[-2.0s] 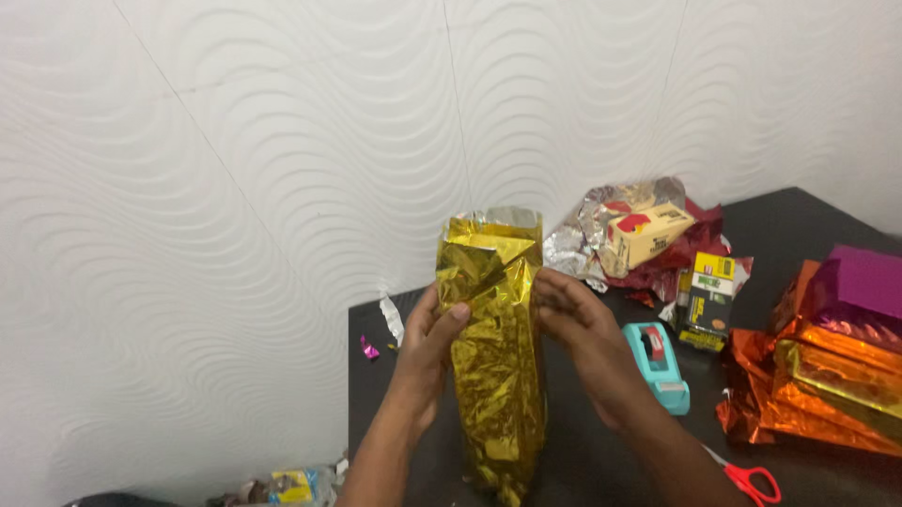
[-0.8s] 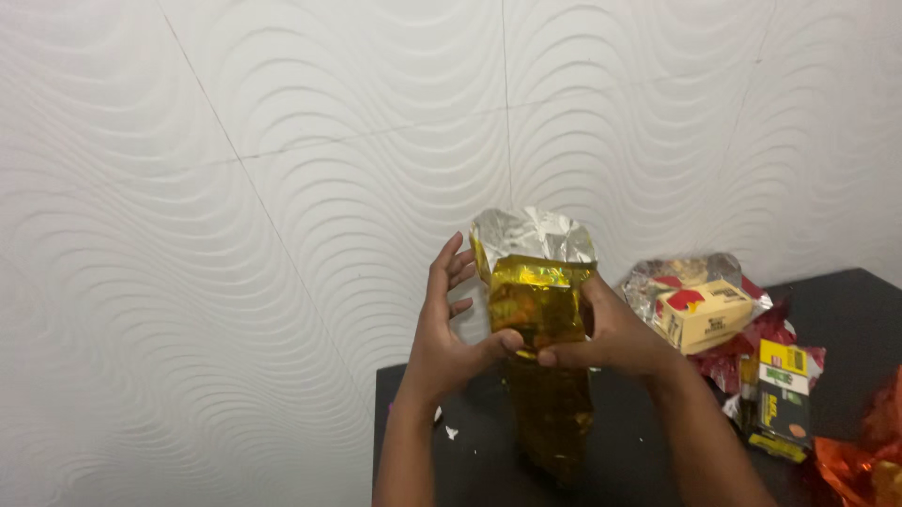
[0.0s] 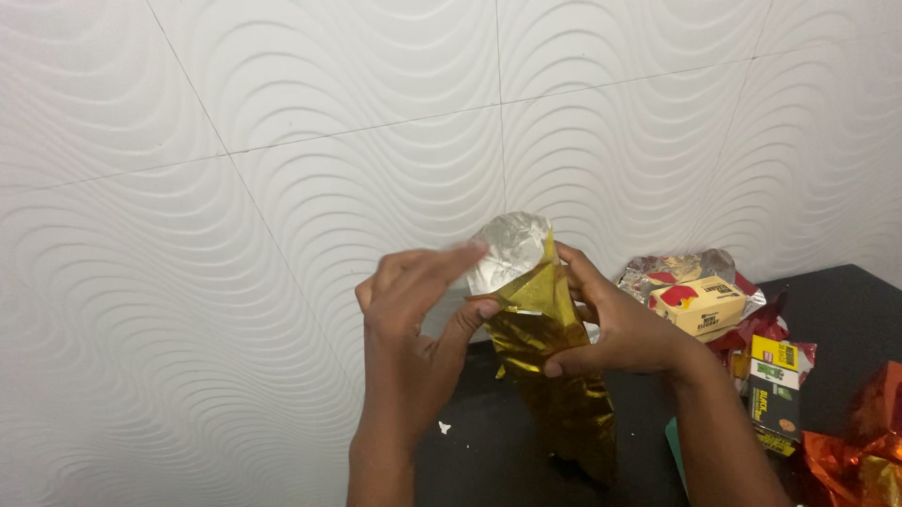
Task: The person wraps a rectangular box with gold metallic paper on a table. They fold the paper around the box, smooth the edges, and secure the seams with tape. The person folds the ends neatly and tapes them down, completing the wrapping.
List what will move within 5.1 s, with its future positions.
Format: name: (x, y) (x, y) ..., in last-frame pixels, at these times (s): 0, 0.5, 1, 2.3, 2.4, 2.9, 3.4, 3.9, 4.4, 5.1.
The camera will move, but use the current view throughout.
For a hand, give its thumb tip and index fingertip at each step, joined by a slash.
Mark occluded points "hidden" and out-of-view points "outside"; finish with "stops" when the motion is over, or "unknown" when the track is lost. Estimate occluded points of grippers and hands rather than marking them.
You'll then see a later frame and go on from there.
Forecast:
box wrapped in gold foil paper: (550, 352) (541, 348) (521, 347) (523, 347) (522, 344) (513, 358) (492, 395) (499, 404) stops
left hand: (500, 301)/(480, 251) (525, 330)/(453, 233) (551, 320)/(453, 230) (516, 297)/(442, 235) (517, 303)/(442, 233) (494, 303)/(446, 293) (481, 386)/(453, 363) (491, 403)/(468, 373) (492, 401)/(473, 372) (468, 386)/(446, 358)
right hand: (549, 370)/(544, 241) (550, 350)/(543, 235) (571, 308)/(576, 233) (544, 311)/(532, 286) (545, 312)/(530, 291) (528, 339)/(514, 298) (503, 398)/(507, 354) (506, 404)/(513, 367) (510, 406)/(519, 369) (513, 414)/(524, 370)

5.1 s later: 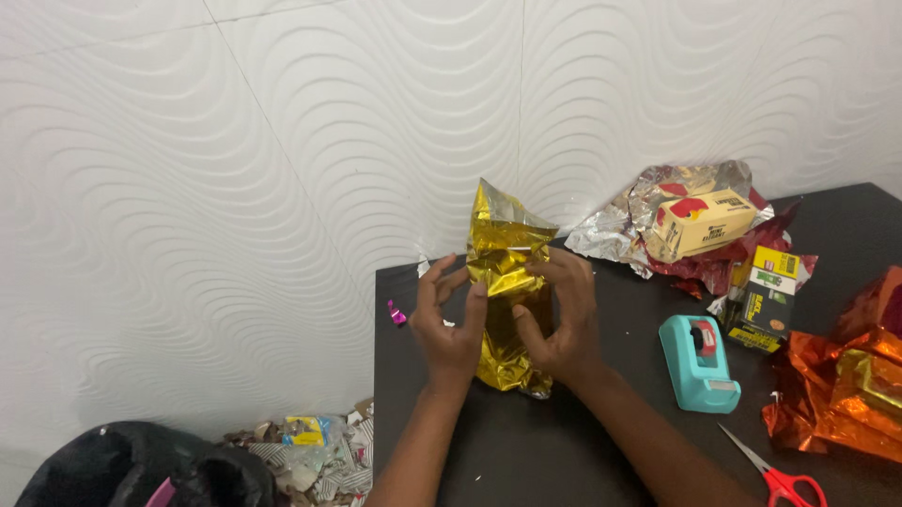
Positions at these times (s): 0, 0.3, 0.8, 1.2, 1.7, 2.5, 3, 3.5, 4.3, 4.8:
box wrapped in gold foil paper: (509, 299) (508, 297) (514, 299) (509, 303) (505, 297) (500, 291) (493, 283) (493, 291) (490, 293) (499, 292)
left hand: (479, 283)/(458, 258) (481, 279)/(468, 267) (501, 257)/(475, 208) (515, 230)/(491, 242) (483, 289)/(470, 275) (474, 293)/(431, 267) (457, 284)/(447, 271) (456, 282)/(455, 286) (455, 288)/(449, 277) (480, 298)/(462, 276)
right hand: (520, 307)/(533, 266) (527, 294)/(547, 257) (529, 293)/(549, 260) (525, 291)/(548, 260) (520, 292)/(546, 266) (547, 282)/(564, 262) (528, 283)/(534, 272) (530, 281)/(532, 277) (528, 285)/(532, 282) (525, 282)/(531, 269)

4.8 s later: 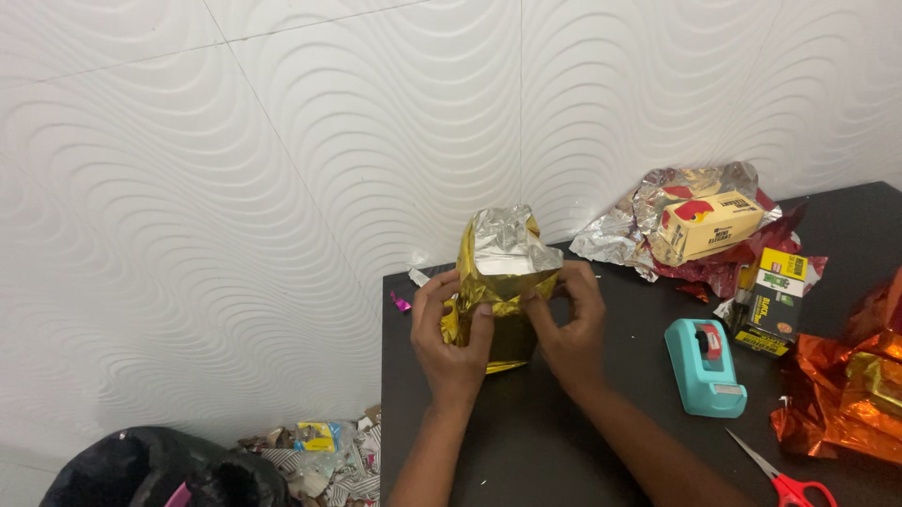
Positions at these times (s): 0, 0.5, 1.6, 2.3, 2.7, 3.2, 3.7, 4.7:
left hand: (483, 306)/(464, 285) (485, 300)/(439, 262) (519, 322)/(445, 266) (450, 297)/(438, 268) (452, 295)/(433, 266) (457, 292)/(435, 271) (454, 297)/(451, 278) (490, 308)/(444, 261)
right hand: (528, 289)/(534, 276) (529, 318)/(521, 285) (526, 325)/(507, 299) (529, 329)/(522, 283) (503, 326)/(556, 246) (498, 313)/(553, 250) (480, 343)/(555, 254) (515, 298)/(531, 266)

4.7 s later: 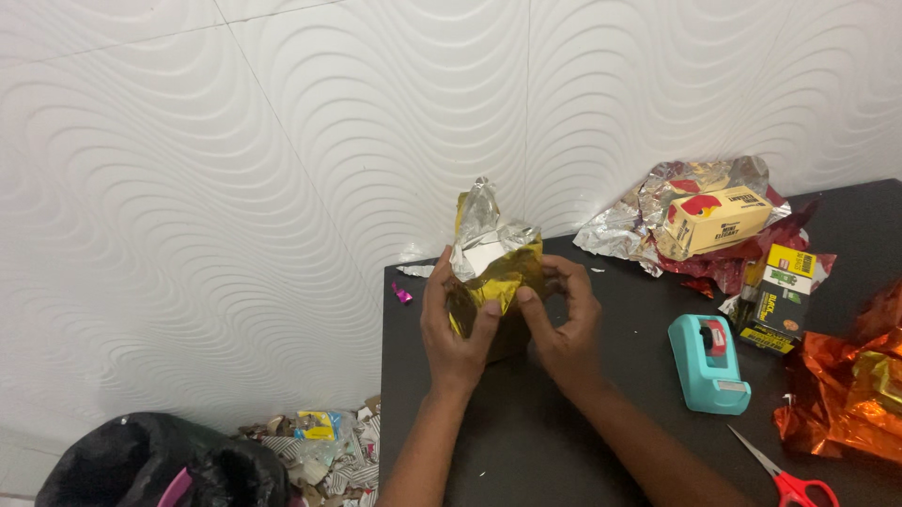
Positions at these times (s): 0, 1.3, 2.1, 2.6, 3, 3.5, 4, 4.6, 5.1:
box wrapped in gold foil paper: (498, 286) (511, 289) (522, 281) (524, 281) (523, 284) (521, 288) (521, 283) (511, 287) (509, 289)
left hand: (496, 300)/(450, 251) (525, 309)/(472, 258) (517, 303)/(476, 269) (456, 228)/(461, 208) (476, 226)/(478, 218) (490, 224)/(491, 222) (448, 224)/(442, 227) (527, 312)/(461, 268) (536, 317)/(467, 272)
right hand: (522, 290)/(539, 258) (562, 265)/(555, 252) (530, 316)/(577, 247) (507, 329)/(574, 260) (512, 335)/(572, 254) (514, 335)/(578, 255) (516, 332)/(578, 256) (517, 336)/(585, 236) (524, 283)/(529, 278)

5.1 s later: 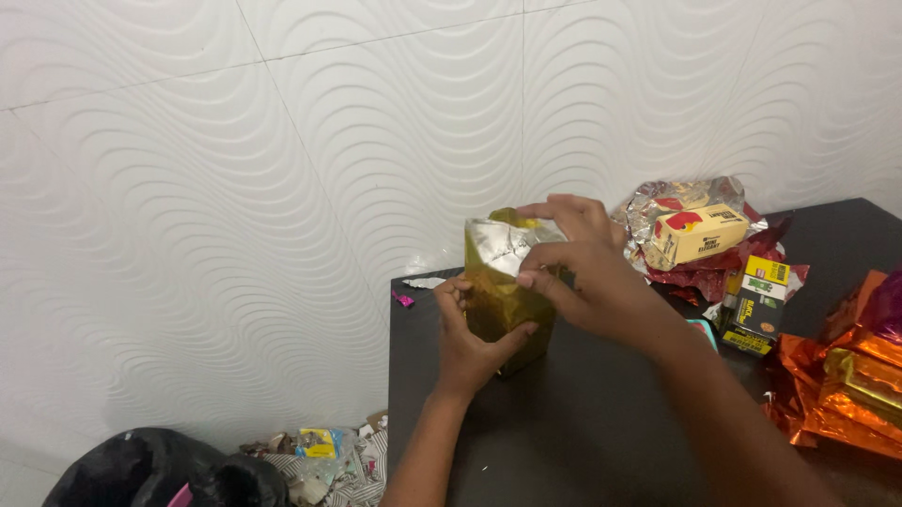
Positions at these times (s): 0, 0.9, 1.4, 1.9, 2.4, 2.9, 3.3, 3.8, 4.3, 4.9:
box wrapped in gold foil paper: (509, 296) (513, 292) (515, 293) (521, 288) (520, 283) (516, 296) (526, 307) (529, 321) (533, 320) (530, 300)
left hand: (533, 323)/(469, 281) (529, 318)/(473, 293) (520, 304)/(492, 292) (509, 312)/(513, 281) (513, 314)/(515, 281) (466, 294)/(436, 260) (502, 301)/(474, 260) (497, 300)/(481, 274) (499, 307)/(492, 279) (541, 319)/(482, 268)
right hand: (522, 288)/(527, 284) (576, 264)/(579, 239) (563, 257)/(566, 229) (553, 297)/(587, 238) (519, 289)/(552, 230) (540, 291)/(576, 236) (560, 296)/(569, 241) (568, 288)/(559, 275) (578, 287)/(570, 272) (572, 276)/(579, 250)

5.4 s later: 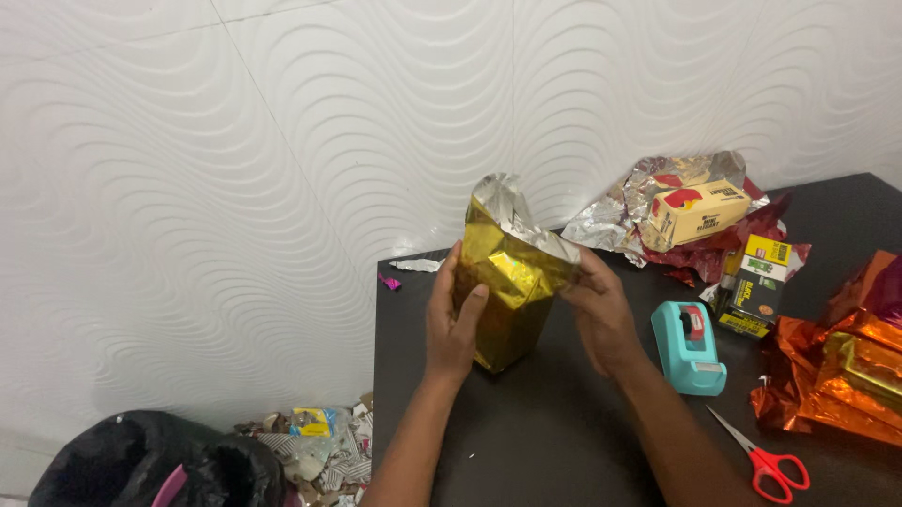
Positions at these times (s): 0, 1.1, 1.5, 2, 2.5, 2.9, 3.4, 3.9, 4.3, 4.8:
box wrapped in gold foil paper: (512, 283) (499, 299) (509, 311) (518, 319) (524, 327) stops
left hand: (482, 288)/(461, 244) (503, 297)/(440, 247) (504, 299)/(445, 244) (506, 298)/(458, 245) (511, 291)/(463, 243) (502, 293)/(468, 251) (503, 297)/(492, 268) (478, 286)/(470, 264) (480, 300)/(477, 267) (496, 299)/(492, 262)
right hand: (561, 286)/(546, 243) (533, 294)/(533, 259) (537, 300)/(537, 237) (534, 303)/(534, 245) (538, 287)/(536, 251) (541, 290)/(538, 272) (545, 294)/(535, 267) (546, 300)/(537, 268) (541, 293)/(539, 272) (541, 292)/(550, 243)

